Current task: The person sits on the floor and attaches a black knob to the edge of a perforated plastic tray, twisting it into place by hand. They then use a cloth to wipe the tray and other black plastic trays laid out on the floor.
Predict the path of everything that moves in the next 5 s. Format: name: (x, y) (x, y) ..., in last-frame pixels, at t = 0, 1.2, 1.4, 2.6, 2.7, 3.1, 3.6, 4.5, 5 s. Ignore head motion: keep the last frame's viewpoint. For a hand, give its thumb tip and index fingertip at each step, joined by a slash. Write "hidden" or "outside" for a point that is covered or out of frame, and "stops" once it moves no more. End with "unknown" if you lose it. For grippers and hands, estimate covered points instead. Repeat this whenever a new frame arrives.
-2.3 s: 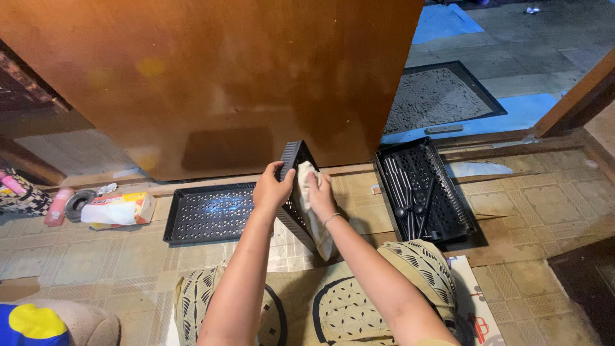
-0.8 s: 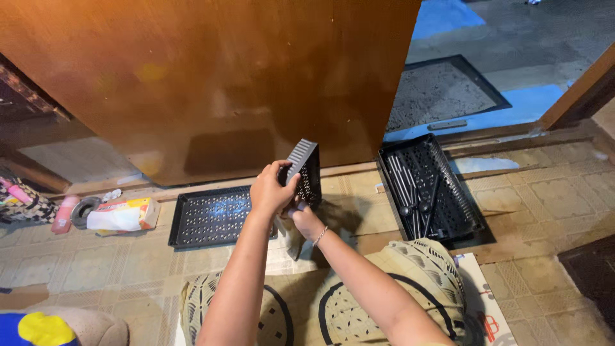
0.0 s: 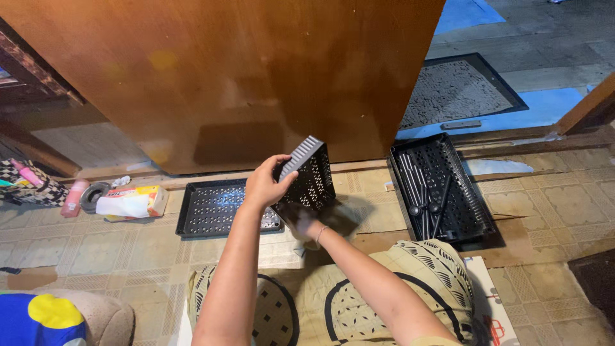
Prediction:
cream wiping cloth: (298, 229) (302, 247) (306, 246) (312, 229) (313, 229) (332, 217) (336, 160) (325, 189) (324, 206)
left hand: (297, 175)/(288, 158) (313, 166)/(305, 150) (313, 172)/(306, 154) (316, 169)/(307, 152) (317, 170)/(308, 153) (315, 170)/(307, 153) (314, 171)/(308, 146) (304, 175)/(307, 144) (307, 176)/(310, 146)
right hand: (286, 212)/(272, 202) (297, 246)/(301, 234) (302, 239)/(297, 225) (312, 234)/(309, 220) (310, 231)/(305, 216) (323, 221)/(329, 204) (332, 155)/(340, 143) (336, 168)/(325, 165) (329, 179)/(320, 179)

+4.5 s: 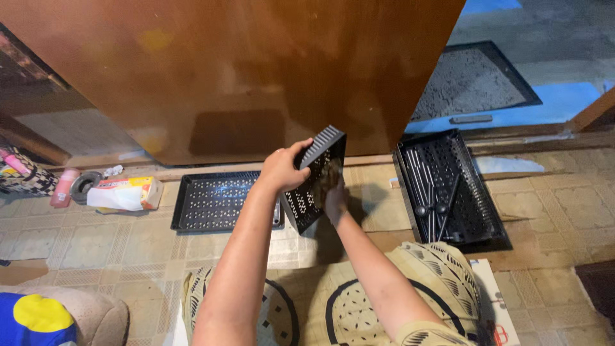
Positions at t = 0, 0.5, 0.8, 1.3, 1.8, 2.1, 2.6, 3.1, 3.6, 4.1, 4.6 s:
cream wiping cloth: (327, 185) (326, 203) (327, 206) (324, 172) (313, 174) (301, 191) (301, 193) (305, 216) (309, 190) (319, 181) (319, 214)
left hand: (306, 170)/(310, 138) (309, 172)/(313, 141) (315, 168)/(313, 137) (317, 151)/(314, 139) (310, 145)/(311, 137) (311, 147)/(310, 138) (311, 147)/(308, 137) (318, 153)/(309, 136) (321, 162)/(310, 136) (315, 163)/(307, 136) (323, 166)/(316, 139)
right hand: (339, 163)/(327, 160) (332, 175)/(323, 174) (329, 171)/(323, 164) (325, 152)/(341, 136) (311, 166)/(318, 143) (294, 185)/(290, 168) (291, 200)/(283, 180) (295, 201)/(294, 193) (334, 144)/(334, 140) (338, 157)/(324, 146) (327, 176)/(320, 175)

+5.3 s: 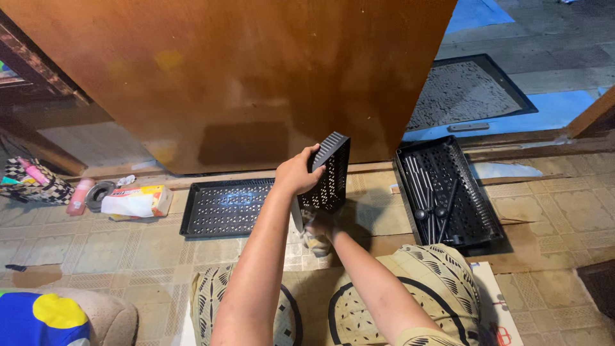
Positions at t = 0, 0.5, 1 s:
cream wiping cloth: (316, 237) (316, 184) (316, 218)
right hand: (301, 225)/(304, 208) (296, 180)/(313, 158) (306, 227)/(322, 208)

